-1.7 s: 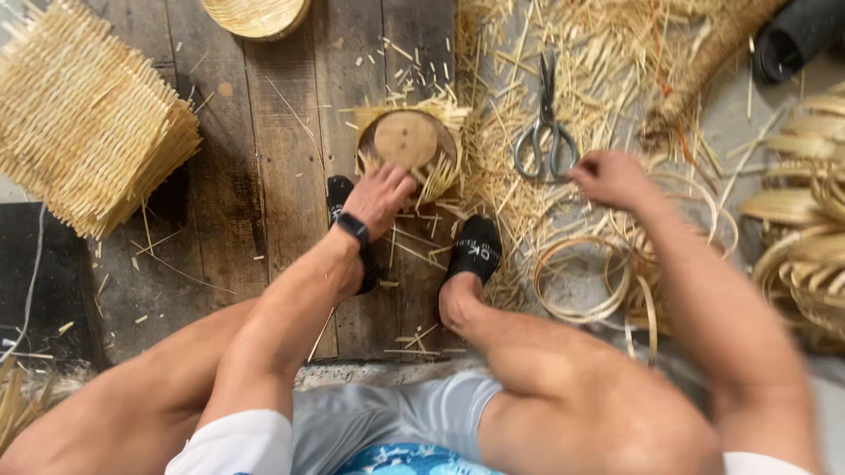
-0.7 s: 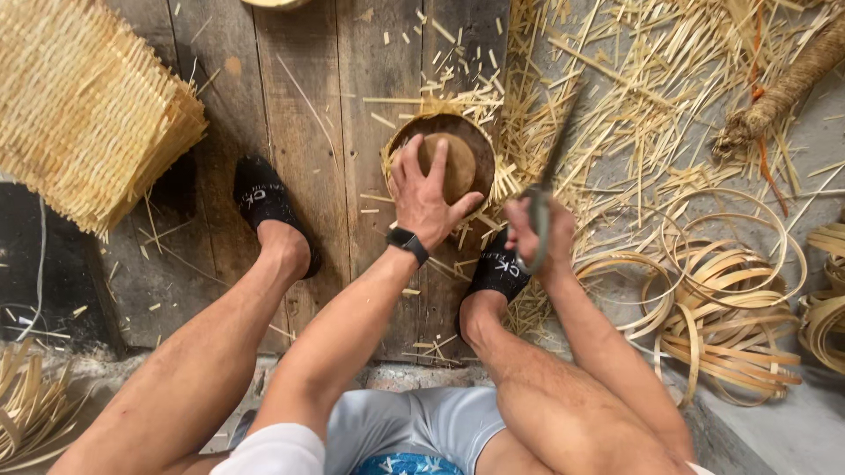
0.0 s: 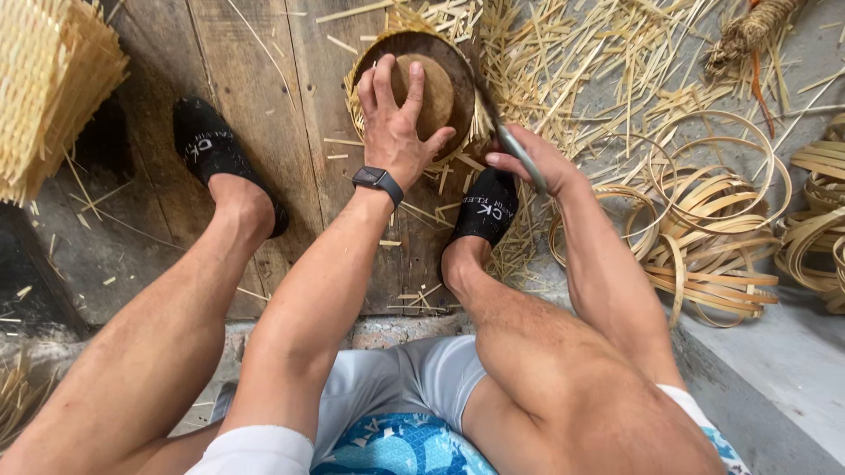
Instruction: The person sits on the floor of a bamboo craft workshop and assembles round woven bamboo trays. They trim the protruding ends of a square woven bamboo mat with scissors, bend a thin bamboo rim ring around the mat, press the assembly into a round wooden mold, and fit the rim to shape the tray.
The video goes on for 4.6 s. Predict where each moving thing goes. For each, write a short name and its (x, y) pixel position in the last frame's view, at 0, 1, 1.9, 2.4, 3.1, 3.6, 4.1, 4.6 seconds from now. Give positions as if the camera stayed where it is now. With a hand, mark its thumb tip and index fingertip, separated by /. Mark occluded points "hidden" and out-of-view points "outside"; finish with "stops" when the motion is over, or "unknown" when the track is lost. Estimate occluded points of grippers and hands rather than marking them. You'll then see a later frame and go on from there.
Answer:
large metal scissors: (500, 129) (508, 79) (516, 73) (515, 67) (514, 72) (499, 64) (498, 67) (501, 81)
round dark wooden mold: (416, 95) (433, 92) (421, 92) (422, 93) (418, 95) (420, 100) (419, 103) (411, 106)
left hand: (445, 132)/(418, 59) (451, 137)/(444, 67) (438, 138)/(428, 58) (432, 147)/(437, 54) (450, 140)/(413, 55) (423, 159)/(446, 79) (435, 147)/(441, 64) (422, 157)/(437, 74)
right hand: (482, 157)/(492, 146) (522, 95)/(552, 94) (536, 74)/(551, 80) (525, 72)/(551, 72) (525, 79)/(554, 71) (508, 86)/(546, 63) (519, 85)/(543, 75) (514, 92)/(539, 90)

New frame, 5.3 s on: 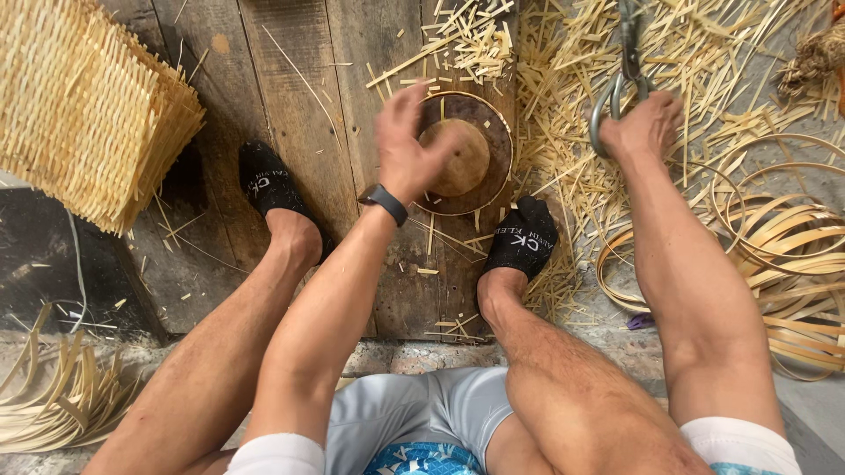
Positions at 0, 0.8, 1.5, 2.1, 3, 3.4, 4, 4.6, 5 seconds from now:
round dark wooden mold: (457, 154) (465, 160) (463, 146) (492, 132) (499, 157) (482, 170) (464, 140) (451, 123) hidden
round woven bamboo tray: (457, 153) (466, 160) (464, 149) (482, 118) (379, 1) outside outside stops
woven bamboo mat: hidden hidden hidden hidden hidden (57, 95) (57, 95) (23, 68) (419, 82)
left hand: (467, 128)/(425, 68) (416, 117)/(401, 108) (440, 181)/(446, 183) (455, 152)/(452, 117) (388, 83)/(404, 59) outside (241, 29)/outside (53, 103)/(51, 93) (403, 178)/(414, 160)
right hand: (582, 110)/(649, 84) (510, 169)/(514, 170) (505, 178)/(507, 181) (481, 165)/(513, 121) (533, 170)/(520, 158) (539, 173)/(515, 186) (499, 160)/(489, 167) (502, 160)/(493, 170) (538, 126)/(525, 117)

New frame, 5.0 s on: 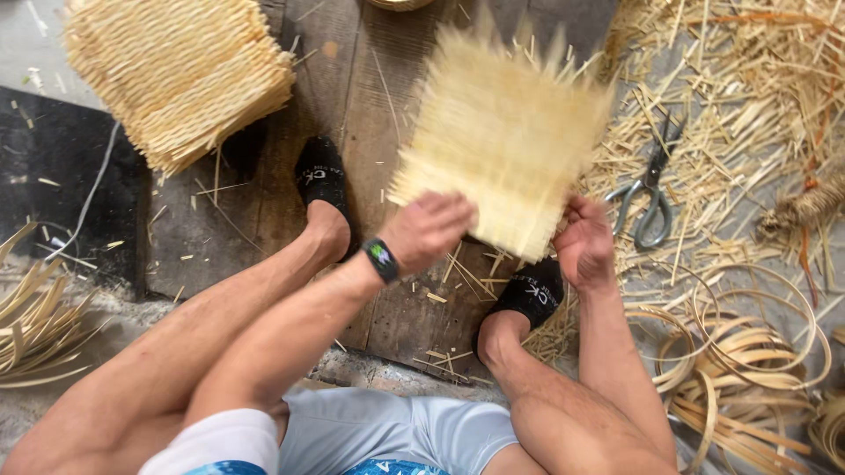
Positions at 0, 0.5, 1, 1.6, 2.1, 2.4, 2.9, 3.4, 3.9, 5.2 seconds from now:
woven bamboo mat: (502, 145) (492, 186) (482, 193) stops
thin bamboo rim ring: hidden (763, 330) (768, 342) outside outside (558, 463) (489, 356) (467, 320) (481, 202) (476, 201)
left hand: (451, 216)/(467, 204) (432, 183)/(423, 171) (404, 179)/(381, 156) (566, 201)/(574, 204) (539, 237)/(554, 269) (505, 180)/(490, 253) (418, 156)/(451, 175) (431, 135)/(428, 165) (428, 170)/(426, 164) (437, 167)/(434, 159)
right hand: (570, 209)/(560, 199) (536, 211)/(542, 201) (656, 271)/(672, 267) (662, 321)/(682, 324) (553, 278)/(565, 268) (522, 262)/(522, 257) (651, 232)/(601, 237) (588, 207)/(569, 202) (540, 197)/(545, 193) (542, 193)/(551, 187)

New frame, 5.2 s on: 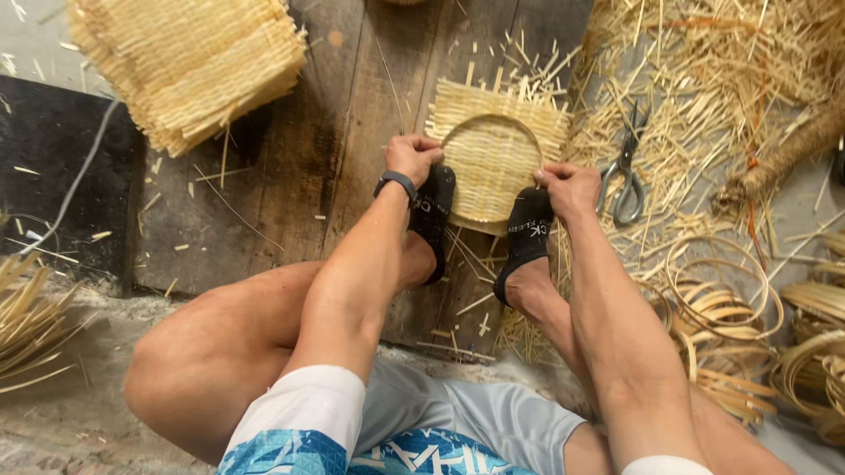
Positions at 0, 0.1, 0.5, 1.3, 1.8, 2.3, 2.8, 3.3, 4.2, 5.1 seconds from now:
large metal scissors: (623, 165) (623, 165) (623, 165) (623, 165) (623, 165) (621, 167) (603, 225) (567, 190) (553, 179) (561, 184)
round dark wooden mold: hidden hidden hidden hidden hidden (501, 165) (507, 177) (504, 178) (496, 187) (494, 182)
woven bamboo mat: (496, 156) (496, 156) (502, 143) (493, 159) (525, 149) (522, 160) (527, 169) (521, 170) (516, 174) (511, 171)
thin bamboo rim ring: (490, 169) (489, 168) (495, 168) (485, 174) (510, 150) (500, 167) (506, 176) (504, 178) (496, 186) (493, 182)
left hand: (442, 149)/(439, 143) (442, 147)/(438, 142) (498, 128)/(503, 113) (492, 113)/(486, 122) (503, 170)/(515, 154) (524, 194)/(508, 130) (499, 221)/(537, 171) (514, 211)/(514, 152) (512, 211)/(506, 154) (495, 224)/(515, 163)
right hand: (537, 172)/(543, 168) (537, 172)/(545, 167) (450, 210)/(464, 154) (510, 124)/(501, 126) (682, 220)/(683, 221) (593, 203)/(624, 193) (582, 231)/(600, 233) (577, 197)/(593, 200) (570, 197)/(593, 194) (570, 193)/(590, 190)

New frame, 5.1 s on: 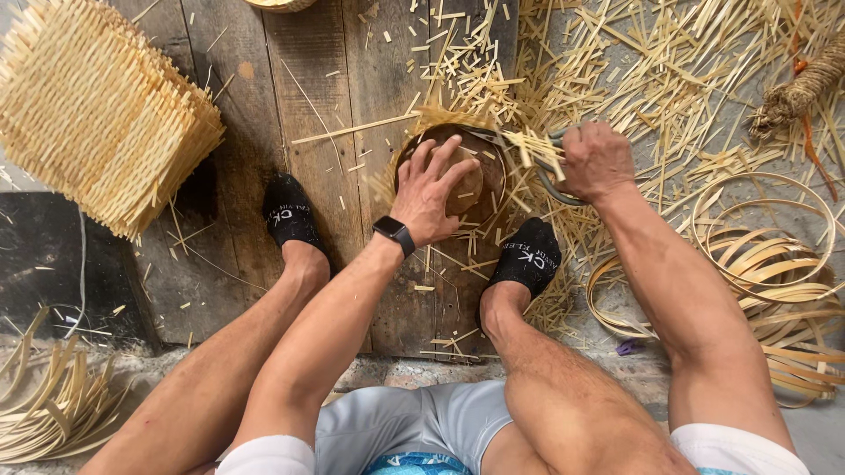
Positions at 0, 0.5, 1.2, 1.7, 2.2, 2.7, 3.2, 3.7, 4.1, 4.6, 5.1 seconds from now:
large metal scissors: (541, 152) (535, 149) (524, 143) (536, 145) (545, 141) (574, 121) (648, 79) stops
round dark wooden mold: (452, 177) (449, 176) (451, 174) (451, 175) (451, 177) (452, 184) (460, 193) (462, 191) (462, 190) (467, 171) (504, 173)
woven bamboo mat: (450, 174) (448, 174) (449, 171) (448, 174) (450, 175) (451, 184) (462, 187) (462, 187) (463, 189) (466, 172) (495, 154)
thin bamboo rim ring: (450, 177) (448, 176) (449, 173) (448, 174) (450, 175) (451, 184) (462, 187) (462, 187) (463, 189) (466, 172) (495, 154)
left hand: (466, 220)/(468, 152) (461, 218)/(471, 150) (466, 216)/(473, 151) (470, 222)/(471, 150) (457, 226)/(481, 170) (445, 236)/(485, 182) (470, 121)/(457, 125) (427, 136)/(416, 132) (422, 179)/(418, 178) (441, 204)/(443, 204) (487, 180)/(470, 144)
right hand: (557, 157)/(580, 149) (545, 160)/(583, 165) (551, 151)/(570, 144) (555, 143)/(575, 146) (562, 153)/(583, 144) (583, 129)/(608, 135) (507, 174)/(512, 168) (509, 192)/(514, 192) (511, 194)/(514, 197) (501, 204)/(502, 206) (481, 187)/(503, 159)

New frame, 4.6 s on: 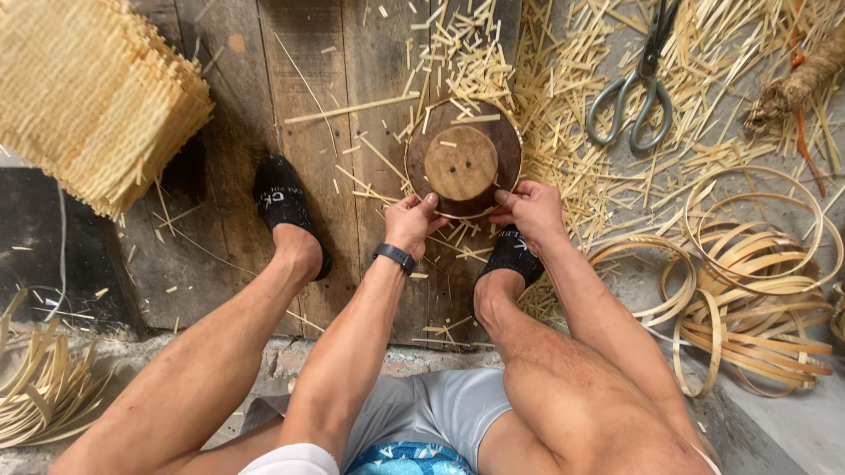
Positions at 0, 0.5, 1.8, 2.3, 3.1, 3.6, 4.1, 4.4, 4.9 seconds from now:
round dark wooden mold: (462, 158) (500, 160) (544, 187) (552, 203) (548, 207) (478, 148) (444, 136) stops
woven bamboo mat: (462, 158) (492, 139) (400, 123) outside outside outside stops
thin bamboo rim ring: (462, 158) (492, 139) (400, 123) outside outside outside stops
woven bamboo mat: (82, 92) (82, 92) (82, 92) (82, 92) (82, 92) (82, 92) (82, 76) (42, 75) (82, 80)
left hand: (436, 190)/(438, 191) (485, 165)/(468, 127) (467, 130)/(453, 102) outside outside (429, 123)/(429, 120) (177, 119)/(105, 68) (76, 101)/(82, 91) (175, 142)/(123, 110)
right hand: (496, 192)/(497, 194) (478, 172)/(501, 146) (564, 208)/(550, 185) (572, 218)/(561, 190) (567, 222)/(558, 195) (539, 139)/(493, 135) (517, 173)/(509, 178) (528, 177)/(516, 179) (528, 181)/(516, 183)

